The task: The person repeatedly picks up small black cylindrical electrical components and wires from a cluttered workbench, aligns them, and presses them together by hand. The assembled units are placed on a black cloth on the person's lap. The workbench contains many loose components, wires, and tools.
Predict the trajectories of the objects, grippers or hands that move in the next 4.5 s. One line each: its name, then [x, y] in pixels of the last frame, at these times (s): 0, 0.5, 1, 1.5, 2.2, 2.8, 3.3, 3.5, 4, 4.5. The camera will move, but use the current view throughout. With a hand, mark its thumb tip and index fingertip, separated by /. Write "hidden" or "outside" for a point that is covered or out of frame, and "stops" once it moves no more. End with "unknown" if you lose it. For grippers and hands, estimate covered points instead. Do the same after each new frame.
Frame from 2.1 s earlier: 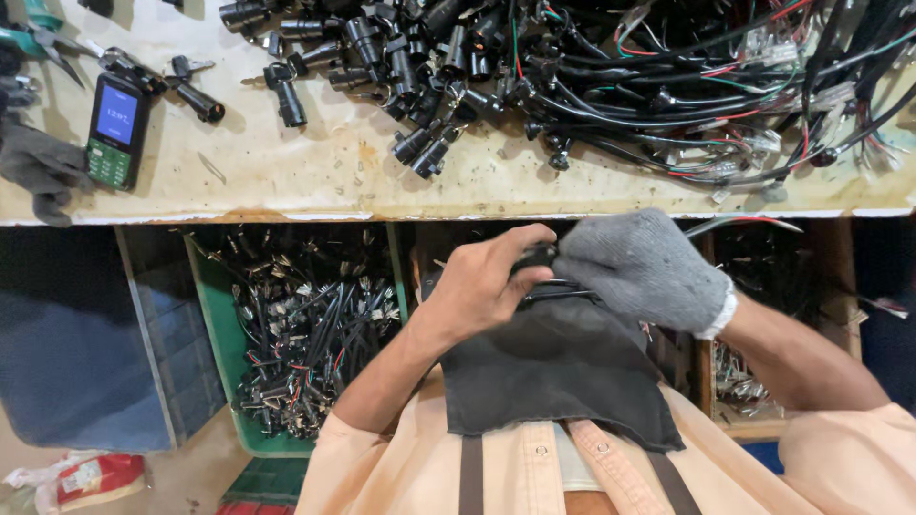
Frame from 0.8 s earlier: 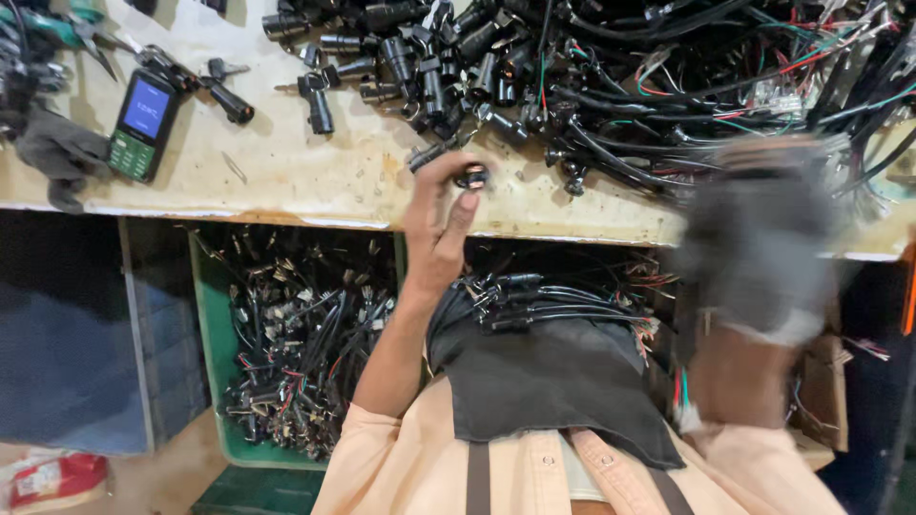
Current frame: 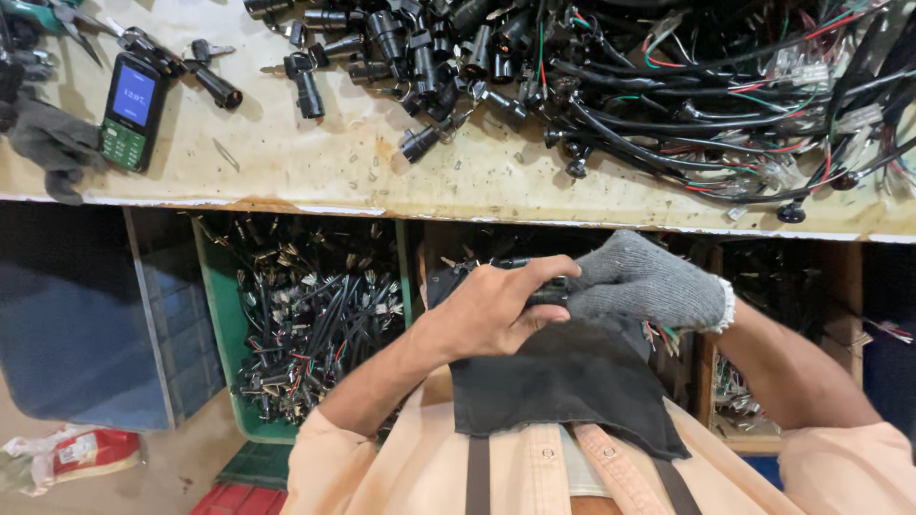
black ignition lock barrel: [544, 290] [529, 319] [529, 319] hidden hidden hidden hidden hidden hidden hidden
black cable with switch cap: [630, 308] [602, 289] [602, 289] [602, 289] hidden hidden hidden hidden hidden hidden
black ignition lock barrel: [502, 104] [502, 104] [455, 112] [537, 256] [521, 223] [536, 251] [557, 269] [546, 296] hidden hidden
black cable with switch cap: hidden [636, 84] [796, 40] [624, 59] [594, 241] [586, 262] [663, 331] [665, 328] hidden hidden
black ignition lock barrel: [419, 143] [419, 143] [419, 143] [419, 143] [419, 143] [419, 143] [419, 143] [419, 143] [426, 137] [492, 227]
black cable with switch cap: hidden hidden hidden [601, 184] [546, 199] [546, 199] [546, 199] [546, 199] [537, 136] [554, 151]
left hand: [558, 314]/[561, 265] [514, 177]/[525, 137] [462, 127]/[452, 94] [566, 269]/[564, 219] [538, 241]/[540, 196] [548, 266]/[550, 228] [567, 296]/[568, 245] [553, 319]/[556, 283] [425, 154]/[407, 123] [500, 238]/[510, 232]
right hand: [576, 304]/[574, 295] [559, 111]/[561, 64] outside [672, 0]/outside [567, 275]/[587, 239] [570, 298]/[567, 251] [582, 272]/[576, 261] [577, 271]/[583, 259] [554, 160]/[567, 142] [604, 195]/[627, 191]

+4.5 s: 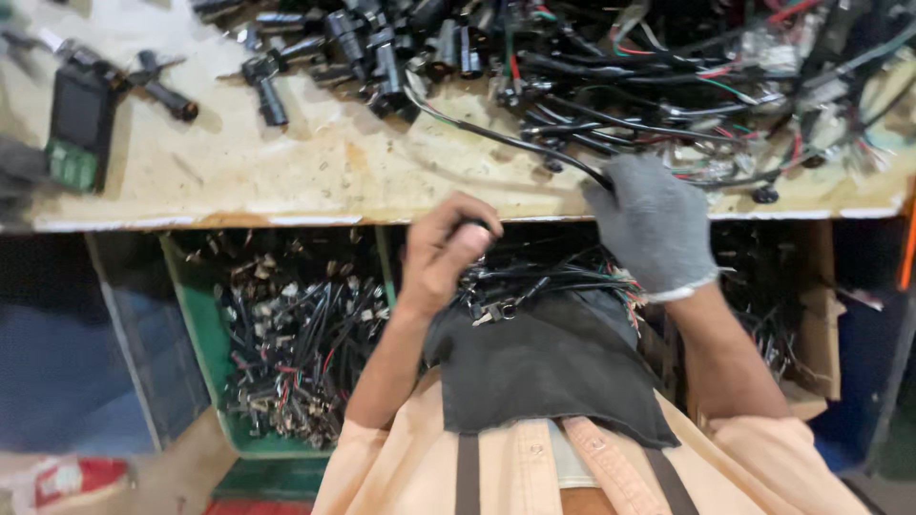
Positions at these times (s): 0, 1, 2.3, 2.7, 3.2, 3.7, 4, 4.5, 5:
black ignition lock barrel: [472, 229] [529, 267] [501, 301] hidden hidden hidden hidden hidden hidden
black cable with switch cap: [530, 146] [673, 181] [580, 299] hidden hidden hidden hidden hidden hidden
black ignition lock barrel: hidden hidden [434, 195] [486, 232] [516, 255] [530, 289] [518, 302] [507, 310] [507, 310]
black cable with switch cap: hidden hidden [730, 127] [580, 230] [710, 235] [611, 297] [580, 301] stops
black cable with switch cap: hidden hidden hidden hidden hidden hidden hidden [559, 134] [646, 165]
left hand: [482, 238]/[491, 231] [550, 274]/[539, 227] [466, 203]/[430, 170] [508, 244]/[500, 211] [530, 269]/[532, 232] [546, 309]/[541, 274] [531, 329]/[520, 310] [454, 146]/[451, 114] [453, 79]/[452, 40]
right hand: [583, 187]/[605, 181] [560, 264]/[570, 262] [676, 112]/[696, 99] [549, 234]/[550, 218] [552, 283]/[566, 266] [557, 295]/[573, 296] [567, 230]/[582, 220] [571, 154]/[575, 133] [641, 173]/[646, 145]

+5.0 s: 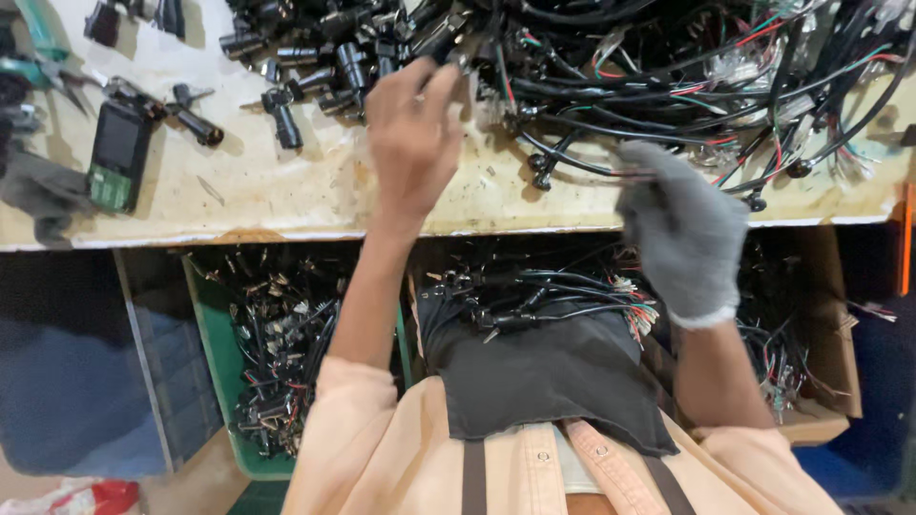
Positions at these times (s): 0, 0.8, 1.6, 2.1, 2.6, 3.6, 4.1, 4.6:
black ignition lock barrel: [426, 89] [506, 355] [516, 262] [517, 317] [504, 342] hidden hidden hidden
black cable with switch cap: [630, 175] [617, 258] [662, 250] [575, 309] [575, 309] hidden hidden hidden
black ignition lock barrel: hidden hidden hidden hidden hidden [383, 117] [517, 244] [530, 276]
black cable with switch cap: hidden hidden hidden hidden [634, 114] [575, 217] [590, 255] [608, 291]
left hand: [452, 104]/[449, 69] [503, 377]/[527, 356] [533, 280]/[529, 240] [530, 348]/[517, 330] [459, 98]/[428, 78] [390, 127]/[363, 113] [538, 263]/[539, 222] [542, 297]/[547, 250]
right hand: [627, 183]/[630, 157] [608, 202]/[593, 196] [550, 286]/[559, 271] [568, 250]/[559, 242] [683, 93]/[690, 75] [586, 133]/[571, 153] [559, 261]/[561, 237] [560, 278]/[551, 269]

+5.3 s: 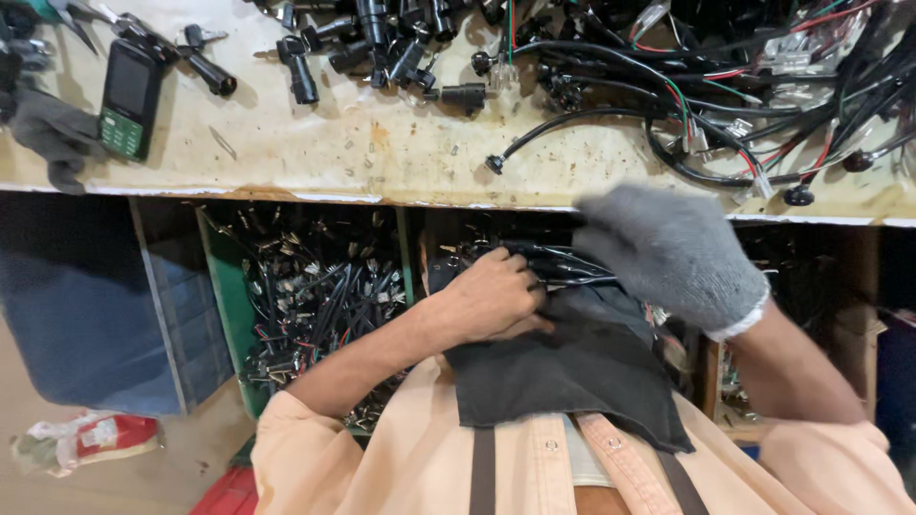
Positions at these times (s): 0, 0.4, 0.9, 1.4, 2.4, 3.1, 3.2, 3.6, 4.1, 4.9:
black ignition lock barrel: [462, 96] [458, 97] [491, 212] [506, 239] [538, 273] [542, 288] [547, 289] [520, 303] [520, 303] hidden
black cable with switch cap: [572, 116] [567, 184] [593, 239] [593, 248] [632, 298] [629, 300] [628, 297] [593, 305] [593, 305] hidden
black cable with switch cap: hidden hidden [561, 140] [561, 140] [561, 140] [561, 140] [561, 140] [548, 142] [647, 184] [712, 264]
left hand: [553, 318]/[542, 287] [482, 113]/[478, 67] [468, 204]/[499, 175] [517, 255]/[525, 202] [560, 222]/[550, 228] [564, 252]/[557, 248] [563, 265]/[554, 258] [507, 222]/[503, 217] unknown
right hand: [582, 240]/[585, 210] [533, 217]/[536, 192] [608, 182]/[598, 178] [567, 246]/[557, 225] [562, 276]/[576, 273] [570, 297]/[586, 296] [579, 293]/[589, 283] [558, 146]/[563, 133] [533, 150]/[538, 120] [573, 259]/[581, 238]

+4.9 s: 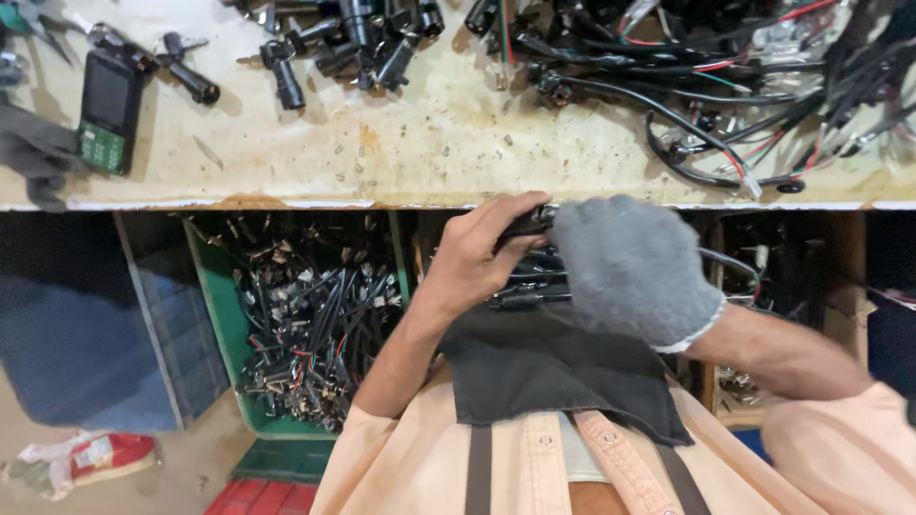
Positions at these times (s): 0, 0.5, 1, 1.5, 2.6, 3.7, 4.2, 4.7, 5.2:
black ignition lock barrel: [527, 223] [544, 268] [521, 282] [519, 304] hidden hidden hidden hidden hidden
black cable with switch cap: [711, 255] [647, 289] [592, 287] [592, 287] hidden hidden hidden hidden hidden
black ignition lock barrel: hidden hidden hidden [422, 53] [531, 213] [516, 302] hidden hidden hidden
black cable with switch cap: hidden hidden [509, 8] [572, 117] [671, 219] [598, 295] hidden hidden hidden
black ignition lock barrel: hidden hidden hidden hidden hidden hidden [426, 68] [541, 213] [544, 230]
black cable with switch cap: hidden hidden hidden hidden hidden [626, 109] [630, 265] [639, 245] [640, 265]
left hand: [536, 241]/[543, 197] [548, 289]/[557, 246] [557, 298]/[551, 280] [478, 94]/[462, 54] [544, 231]/[548, 188] [484, 168]/[485, 147] [439, 86]/[420, 58] [554, 232]/[558, 185] [559, 251]/[558, 208]
right hand: [570, 255]/[578, 234] [563, 272]/[572, 271] outside [622, 128]/[626, 92] [570, 240]/[573, 221] [572, 118]/[582, 83] [618, 204]/[593, 202] [574, 235]/[595, 233] [580, 253]/[591, 241]

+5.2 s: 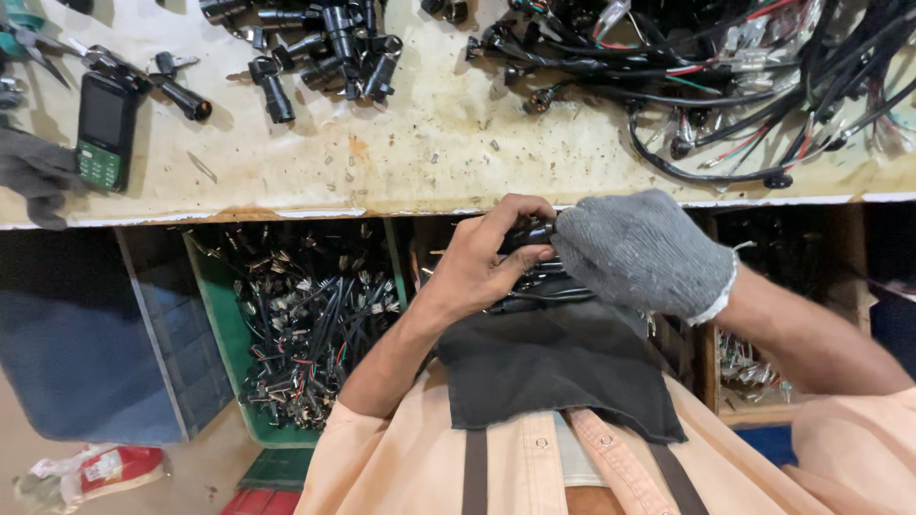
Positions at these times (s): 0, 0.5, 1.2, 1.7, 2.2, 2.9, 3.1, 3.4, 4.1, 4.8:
black ignition lock barrel: [530, 233] [530, 232] [536, 248] [514, 277] [519, 304] [519, 304] [519, 304] hidden hidden hidden
black cable with switch cap: [630, 265] [634, 269] [629, 276] [590, 289] [590, 289] [590, 289] [590, 289] hidden hidden hidden
black ignition lock barrel: hidden hidden hidden hidden hidden [428, 20] [399, 75] [484, 184] [517, 190] [541, 222]
black cable with switch cap: hidden hidden hidden hidden outside [615, 102] [639, 177] [596, 203] [641, 192] [620, 249]
left hand: [550, 253]/[546, 210] [552, 256]/[547, 209] [549, 271]/[558, 226] [536, 293]/[520, 282] [467, 81]/[447, 40] [452, 34]/outside [410, 86]/[407, 37] [501, 187]/[496, 152] [546, 192]/[531, 161] [556, 237]/[547, 191]
right hand: [570, 255]/[581, 242] [570, 256]/[577, 243] [581, 262]/[581, 242] [548, 142]/[565, 105] [584, 13]/outside [555, 184]/[529, 156] [729, 188]/[720, 177] [653, 160]/[643, 137] [731, 93]/[732, 76] [569, 233]/[572, 216]

